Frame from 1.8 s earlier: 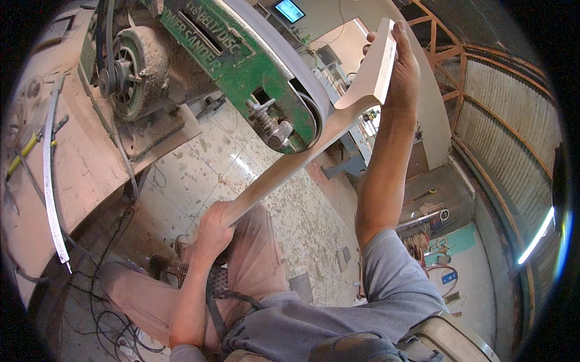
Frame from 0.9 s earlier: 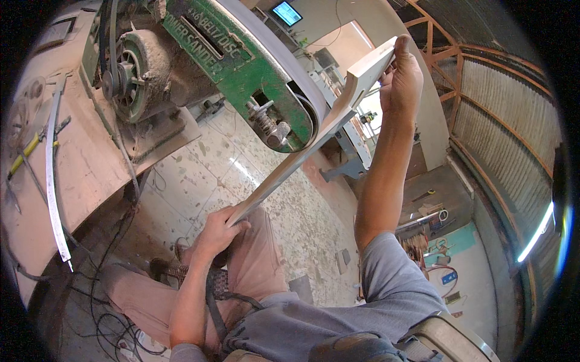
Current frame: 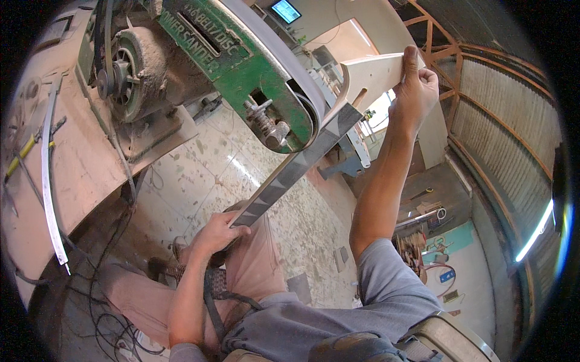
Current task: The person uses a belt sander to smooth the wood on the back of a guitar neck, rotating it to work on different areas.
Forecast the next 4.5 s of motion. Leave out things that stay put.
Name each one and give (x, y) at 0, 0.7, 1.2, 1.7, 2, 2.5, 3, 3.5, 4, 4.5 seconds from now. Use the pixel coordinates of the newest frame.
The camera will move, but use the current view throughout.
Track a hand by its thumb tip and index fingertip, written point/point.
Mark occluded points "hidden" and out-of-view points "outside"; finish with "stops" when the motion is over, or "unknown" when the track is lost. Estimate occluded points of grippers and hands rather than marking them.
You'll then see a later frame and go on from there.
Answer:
wooden guitar neck with dark inlaid fretboard: (305, 159) (310, 169) (334, 183) (330, 188) (331, 189) (330, 192) (329, 191) (329, 192) (333, 178) (326, 165)
left hand: (254, 231)/(247, 215) (246, 235)/(244, 218) (263, 247)/(262, 222) (268, 255)/(269, 230) (267, 256)/(267, 231) (263, 256)/(265, 231) (263, 257)/(264, 231) (265, 257)/(266, 232) (266, 254)/(262, 227) (243, 241)/(236, 216)
right hand: (411, 49)/(413, 71) (410, 84)/(402, 93) (357, 172)/(349, 159) (359, 177)/(344, 167) (362, 179)/(345, 168) (362, 182)/(342, 175) (362, 182)/(342, 175) (370, 183)/(345, 168) (387, 161)/(369, 138) (406, 118)/(384, 96)

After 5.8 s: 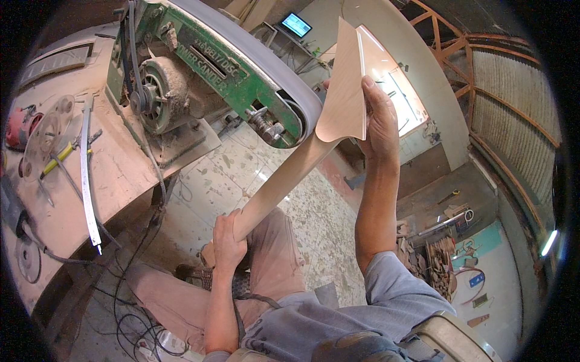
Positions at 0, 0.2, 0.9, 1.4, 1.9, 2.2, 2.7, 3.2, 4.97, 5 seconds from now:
wooden guitar neck with dark inlaid fretboard: (297, 167) (298, 164) (299, 159) (300, 159) (301, 164) (302, 166) (301, 159) (306, 166) (389, 155) (389, 151)
left hand: (238, 236)/(237, 210) (238, 235)/(238, 209) (251, 234)/(253, 208) (257, 234)/(255, 210) (258, 233)/(249, 210) (261, 233)/(248, 209) (260, 232)/(256, 208) (270, 238)/(265, 220) (328, 215)/(309, 196) (329, 215)/(310, 196)
right hand: (367, 76)/(340, 73) (368, 71)/(342, 70) (362, 56)/(344, 71) (352, 57)/(346, 73) (364, 66)/(336, 66) (368, 74)/(334, 69) (360, 56)/(338, 58) (346, 68)/(354, 79) (433, 145)/(410, 116) (432, 137)/(408, 108)

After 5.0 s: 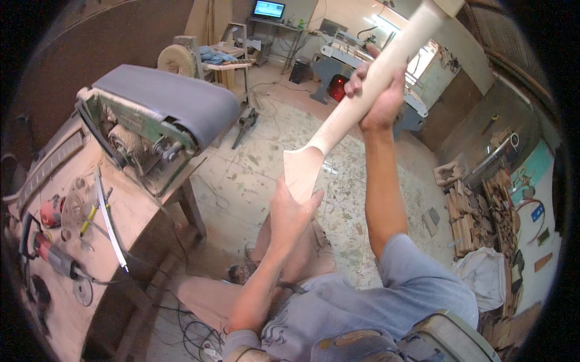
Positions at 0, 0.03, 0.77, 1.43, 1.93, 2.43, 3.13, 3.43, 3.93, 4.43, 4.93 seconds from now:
wooden guitar neck with dark inlaid fretboard: (357, 103) (353, 99) (273, 66) (240, 67) (237, 69) (231, 69) (226, 75) (228, 70) (242, 51) (255, 28) (255, 31)
left hand: (318, 191)/(293, 177) (318, 191)/(292, 177) (308, 182)/(287, 164) (288, 177)/(276, 163) (287, 178)/(277, 161) (287, 178)/(279, 163) (272, 179)/(281, 165) (259, 177)/(279, 159) (253, 159)/(265, 160) (250, 149)/(258, 150) (252, 157)/(259, 156)
right hand: (407, 68)/(365, 49) (400, 59)/(356, 41) outside outside outside outside/(195, 4) outside/(192, 15) (182, 1)/(204, 12) outside outside outside

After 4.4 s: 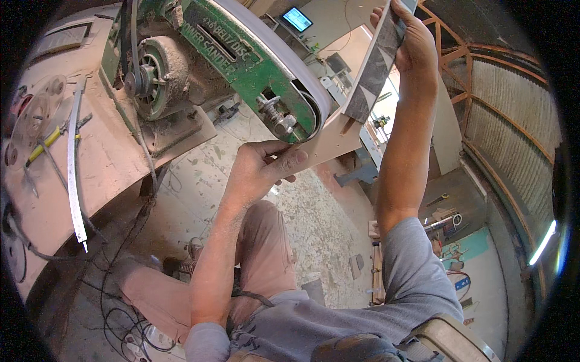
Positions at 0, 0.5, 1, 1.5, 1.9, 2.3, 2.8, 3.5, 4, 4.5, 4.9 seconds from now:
wooden guitar neck with dark inlaid fretboard: (379, 59) (375, 59) (367, 67) (349, 84) (366, 100) (379, 119) (361, 112) (332, 88) (333, 91) (326, 102) (327, 101)
left hand: (301, 152)/(295, 154) (291, 159)/(289, 159) (287, 159)/(286, 164) (284, 180)/(280, 172) (322, 217)/(310, 209) (353, 107)/(336, 107) outside outside outside outside outside
right hand: outside (394, 7)/(384, 10) (386, 13)/(377, 15) (366, 28)/(367, 33) (369, 111)/(359, 105) (377, 167)/(373, 146) (376, 171)/(387, 142) (358, 143)/(368, 111) (359, 146)/(368, 112) (349, 141)/(356, 110) (353, 139)/(359, 114)

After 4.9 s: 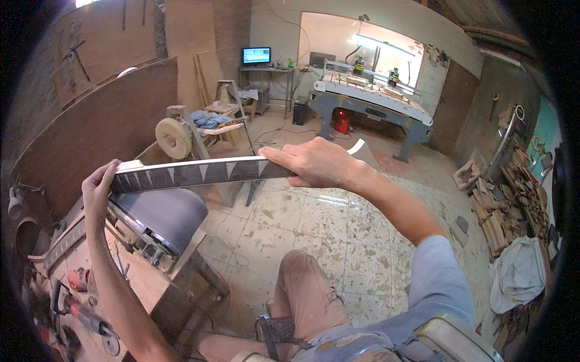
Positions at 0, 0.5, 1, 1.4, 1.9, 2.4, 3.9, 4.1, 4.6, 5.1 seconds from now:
wooden guitar neck with dark inlaid fretboard: (234, 169) (214, 165) (209, 165) (210, 166) (209, 166) (210, 163) (209, 158) (208, 162) (210, 162) (207, 158)
right hand: (288, 176)/(265, 154) (296, 171)/(264, 146) (296, 168)/(263, 143) (298, 170)/(266, 144) (297, 170)/(264, 144) (295, 168)/(262, 142) (286, 159)/(255, 136) (289, 165)/(255, 139) (290, 163)/(257, 142) (284, 156)/(253, 136)

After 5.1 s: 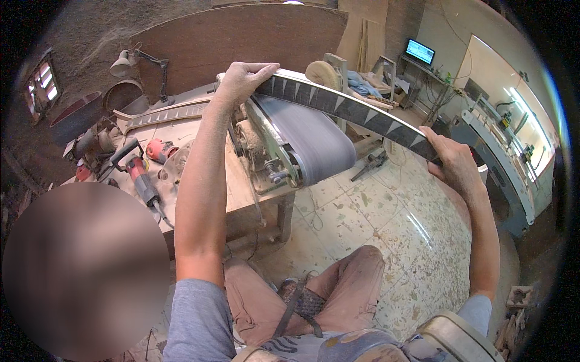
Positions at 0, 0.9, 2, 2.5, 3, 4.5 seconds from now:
wooden guitar neck with dark inlaid fretboard: (374, 119) (373, 123) (385, 134) (387, 139) (385, 138) (382, 131)
right hand: (434, 163)/(424, 128) (434, 171)/(423, 132) (424, 175)/(416, 137) (429, 174)/(424, 145) (428, 177)/(421, 142) (432, 175)/(424, 139)

